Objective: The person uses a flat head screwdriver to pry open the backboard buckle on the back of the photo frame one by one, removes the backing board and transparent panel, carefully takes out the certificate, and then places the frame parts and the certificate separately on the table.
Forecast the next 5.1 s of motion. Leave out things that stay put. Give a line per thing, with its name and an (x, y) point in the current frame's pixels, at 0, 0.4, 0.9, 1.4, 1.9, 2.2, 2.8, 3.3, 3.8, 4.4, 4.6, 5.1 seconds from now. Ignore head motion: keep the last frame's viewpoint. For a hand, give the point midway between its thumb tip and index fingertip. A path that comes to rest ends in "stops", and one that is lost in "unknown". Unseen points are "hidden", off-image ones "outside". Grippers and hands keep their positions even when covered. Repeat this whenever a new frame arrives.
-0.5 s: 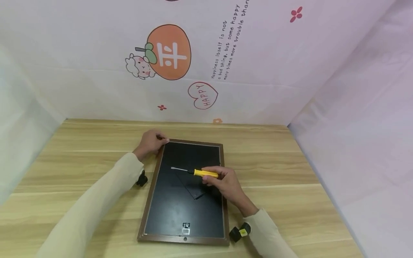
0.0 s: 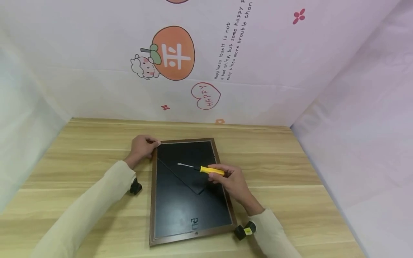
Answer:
brown photo frame with black backing: (190, 186) (192, 185) (193, 181) (198, 174) (198, 171) stops
yellow-handled flat head screwdriver: (203, 169) (201, 170) (198, 168) (195, 169) (194, 168) (193, 169) (196, 168) (199, 168) (197, 168) (193, 167) (190, 167) (184, 165)
left hand: (163, 143) (157, 145) (154, 147) (150, 152) (150, 157) (148, 162) (151, 151) (162, 145) (161, 147) (155, 154) (154, 157) (153, 164)
right hand: (213, 171) (211, 171) (209, 170) (206, 171) (205, 170) (204, 171) (207, 170) (209, 170) (208, 170) (203, 169) (201, 168) (195, 167)

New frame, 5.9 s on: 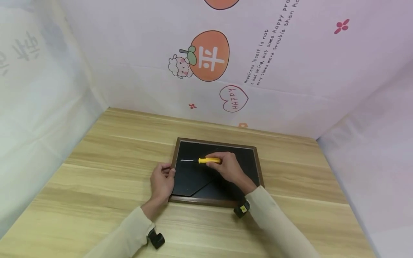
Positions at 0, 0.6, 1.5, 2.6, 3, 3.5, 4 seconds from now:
yellow-handled flat head screwdriver: (201, 161) (200, 162) (198, 163) (195, 158) (195, 158) (192, 158) (186, 154)
right hand: (210, 162) (209, 162) (207, 163) (201, 158) (202, 157) (196, 158) (189, 153)

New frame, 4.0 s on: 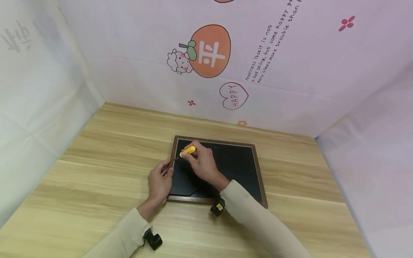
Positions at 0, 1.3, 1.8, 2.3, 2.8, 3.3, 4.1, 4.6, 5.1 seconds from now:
yellow-handled flat head screwdriver: (185, 153) (181, 148) (176, 147) (187, 150) (201, 156) (207, 162) stops
left hand: (175, 164) (176, 164) (176, 163) (176, 164) (173, 157) (177, 140) (188, 136) (185, 137) (181, 140)
right hand: (187, 152) (181, 149) (176, 149) (187, 150) (205, 156) (213, 163) stops

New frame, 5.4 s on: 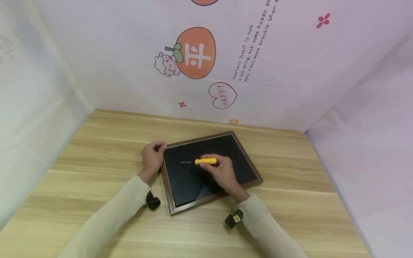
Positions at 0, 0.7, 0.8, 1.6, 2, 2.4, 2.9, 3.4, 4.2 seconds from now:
left hand: (169, 144) (164, 152) (163, 154) (161, 161) (161, 164) (159, 167) (161, 165) (179, 152) (197, 144)

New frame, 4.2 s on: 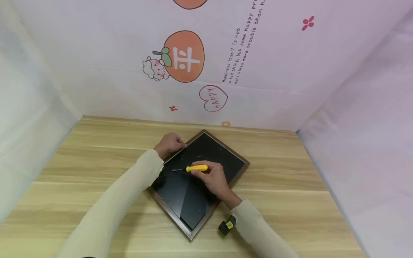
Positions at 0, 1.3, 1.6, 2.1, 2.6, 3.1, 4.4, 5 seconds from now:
brown photo frame with black backing: (199, 181) (195, 185) (195, 185) (194, 185) (193, 183) (195, 179) (201, 172) (201, 171)
yellow-handled flat head screwdriver: (190, 168) (191, 169) (192, 168) (189, 169) (190, 170) (190, 172) (193, 176) (194, 180)
left hand: (189, 148) (179, 155) (178, 156) (174, 158) (172, 160) (173, 159) (174, 158) (175, 157)
right hand: (196, 168) (197, 168) (197, 168) (195, 169) (196, 170) (196, 173) (199, 176) (201, 180)

